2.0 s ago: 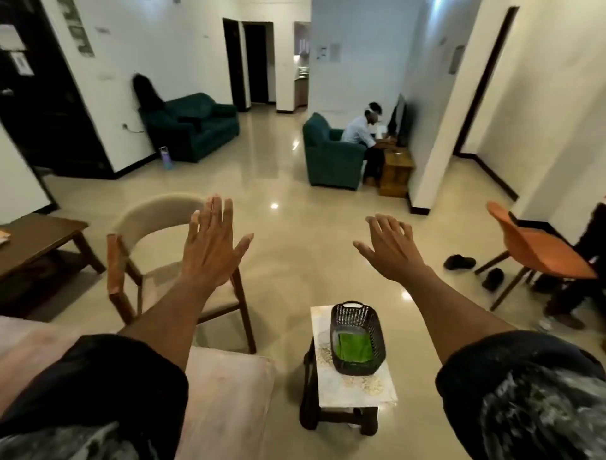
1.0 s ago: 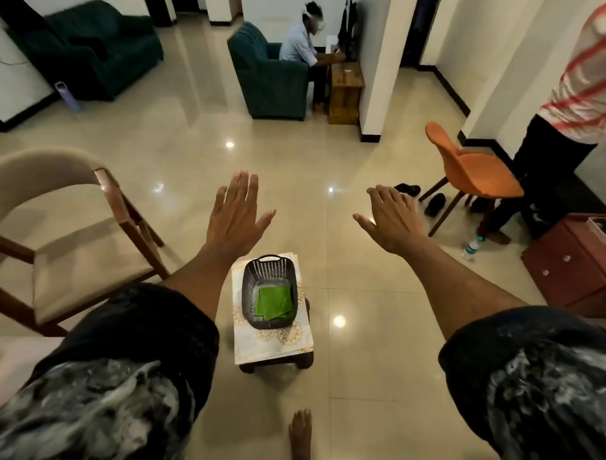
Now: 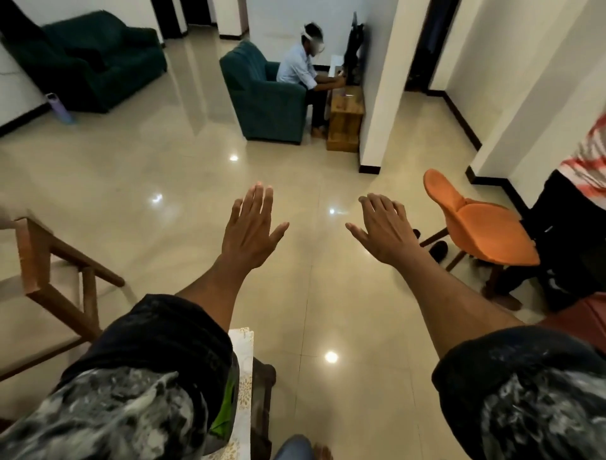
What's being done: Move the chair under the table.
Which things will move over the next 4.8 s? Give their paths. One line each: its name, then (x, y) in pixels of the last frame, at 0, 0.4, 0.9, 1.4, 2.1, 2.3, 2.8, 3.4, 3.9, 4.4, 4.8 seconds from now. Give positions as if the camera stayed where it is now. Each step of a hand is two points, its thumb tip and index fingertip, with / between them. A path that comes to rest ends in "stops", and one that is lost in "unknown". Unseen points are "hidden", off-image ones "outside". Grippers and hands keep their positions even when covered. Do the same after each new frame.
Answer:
wooden armchair with beige upholstery: (33, 304) (33, 304) (33, 304) (33, 304) (33, 304) (33, 304) (33, 304) (33, 304) (33, 304) (1, 307) (2, 310)
left hand: (283, 222)/(264, 189) (250, 176)/(229, 152) (201, 145)/(176, 130) (153, 146)/(120, 136) (64, 165)/(22, 165) (59, 168)/(18, 173) (2, 178)/outside outside (2, 205)/outside (20, 203)/outside (19, 209)/outside
right hand: (351, 224)/(365, 204) (305, 177)/(313, 162) (251, 140)/(256, 127) (196, 130)/(196, 126) (104, 143)/(103, 139) (89, 146)/(89, 145) (18, 157)/(7, 152) outside outside outside outside

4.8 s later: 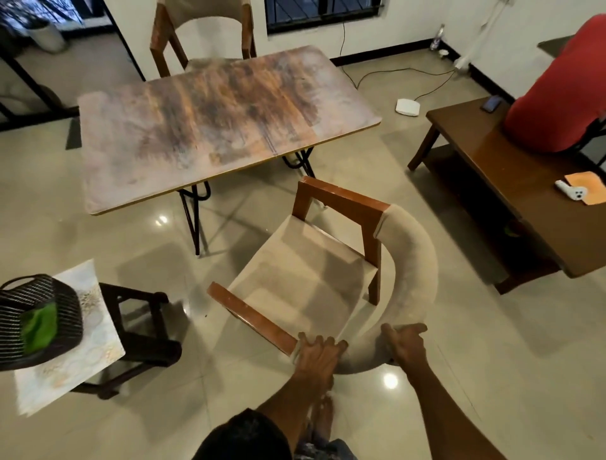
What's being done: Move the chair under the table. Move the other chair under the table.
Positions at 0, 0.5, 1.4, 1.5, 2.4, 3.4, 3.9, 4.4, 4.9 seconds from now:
wooden armchair with beige upholstery: (327, 285) (291, 260) (293, 268) (293, 264) (291, 259) (283, 242) (280, 246) (246, 198) (246, 198)
left hand: (329, 370)/(339, 341) (264, 321)/(261, 280) (283, 318)/(258, 300) (273, 304)/(239, 295) (275, 279)/(237, 281) (260, 280)/(223, 255) (253, 262)/(221, 254) (320, 183)/(300, 154) (359, 111)/(342, 82)
right hand: (380, 326)/(412, 333) (357, 284)/(362, 263) (366, 287)/(360, 267) (363, 288)/(357, 269) (368, 313)/(358, 277) (343, 263)/(331, 234) (335, 259)/(328, 230) (395, 160)/(398, 149) (434, 90)/(442, 79)

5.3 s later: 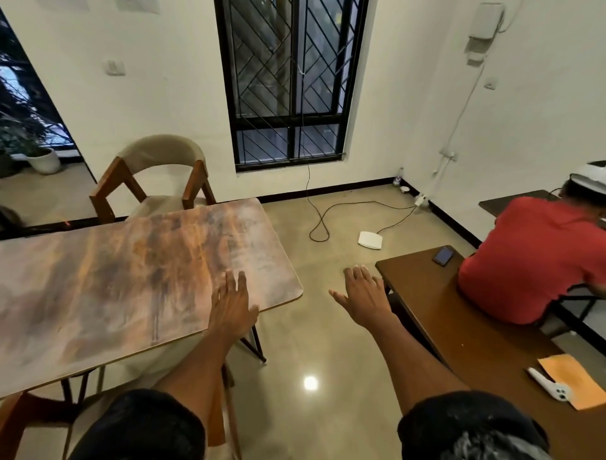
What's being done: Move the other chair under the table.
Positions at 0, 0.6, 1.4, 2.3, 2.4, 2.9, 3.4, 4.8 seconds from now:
left hand: (255, 303)/(238, 269) (291, 244)/(269, 226) (292, 210)/(273, 201) (285, 184)/(268, 180) (283, 182)/(266, 178) (264, 158)/(248, 154) (254, 145)/(238, 141) (212, 135)/(197, 135)
right hand: (332, 288)/(348, 274) (343, 240)/(352, 233) (333, 207)/(338, 202) (317, 174)/(318, 174) (313, 172)/(315, 174) (291, 151)/(291, 149) (275, 136)/(274, 135) (221, 115)/(219, 123)

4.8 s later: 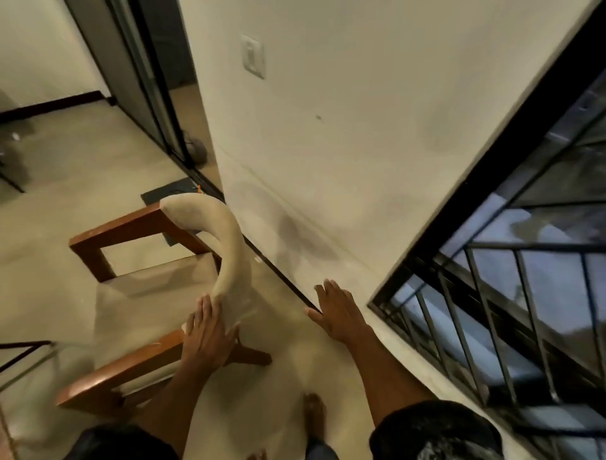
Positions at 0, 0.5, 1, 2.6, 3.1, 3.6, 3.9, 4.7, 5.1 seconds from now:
wooden armchair with beige upholstery: (166, 299) (166, 299) (166, 299) hidden hidden (117, 281) (118, 276) (121, 276) (98, 245)
left hand: (237, 321)/(213, 294) (211, 298)/(181, 286) (213, 249)/(181, 244) unknown
right hand: (303, 299)/(319, 284) (249, 253)/(255, 237) (234, 215)/(209, 200) unknown

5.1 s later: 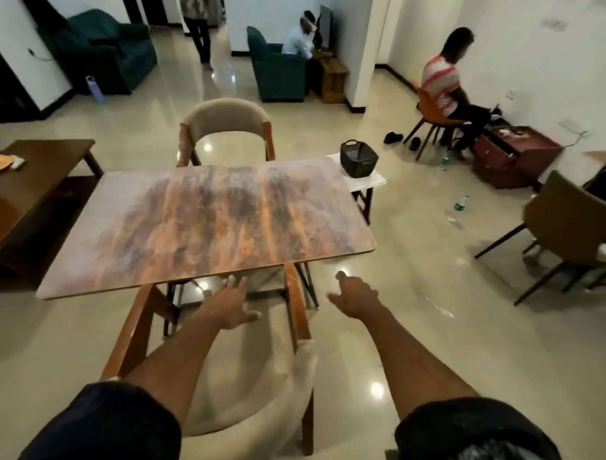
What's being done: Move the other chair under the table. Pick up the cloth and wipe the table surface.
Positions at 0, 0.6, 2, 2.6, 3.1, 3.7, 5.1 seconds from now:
left hand: (259, 313)/(241, 274) (346, 264)/(333, 227) (421, 178)/(403, 159) (415, 154)/(398, 141) (398, 139)/(382, 131) (366, 133)/(350, 131) (357, 156)/(357, 156)
right hand: (329, 293)/(339, 279) (446, 254)/(456, 240) (462, 181)/(466, 176) (447, 158)/(450, 156) (430, 142)/(432, 141) (387, 123)/(388, 127) (364, 156)/(360, 155)

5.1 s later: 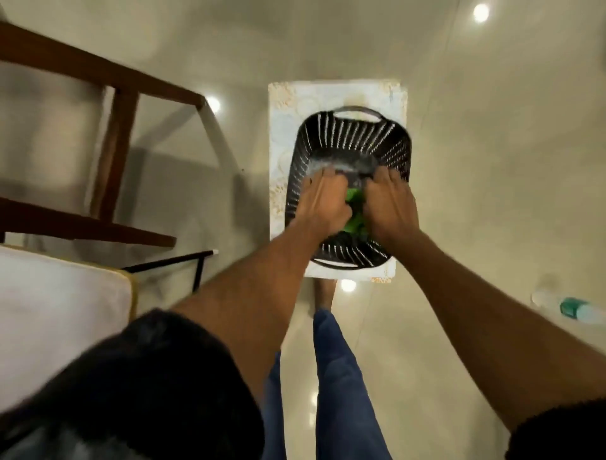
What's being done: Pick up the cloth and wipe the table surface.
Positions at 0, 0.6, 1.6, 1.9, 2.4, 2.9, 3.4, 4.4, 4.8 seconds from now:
green cloth: (353, 209) outside outside outside outside outside outside outside outside
left hand: (334, 205)/(340, 198) outside outside outside outside outside outside outside outside
right hand: (369, 202)/(367, 182) outside/(3, 252) outside outside outside outside outside outside outside

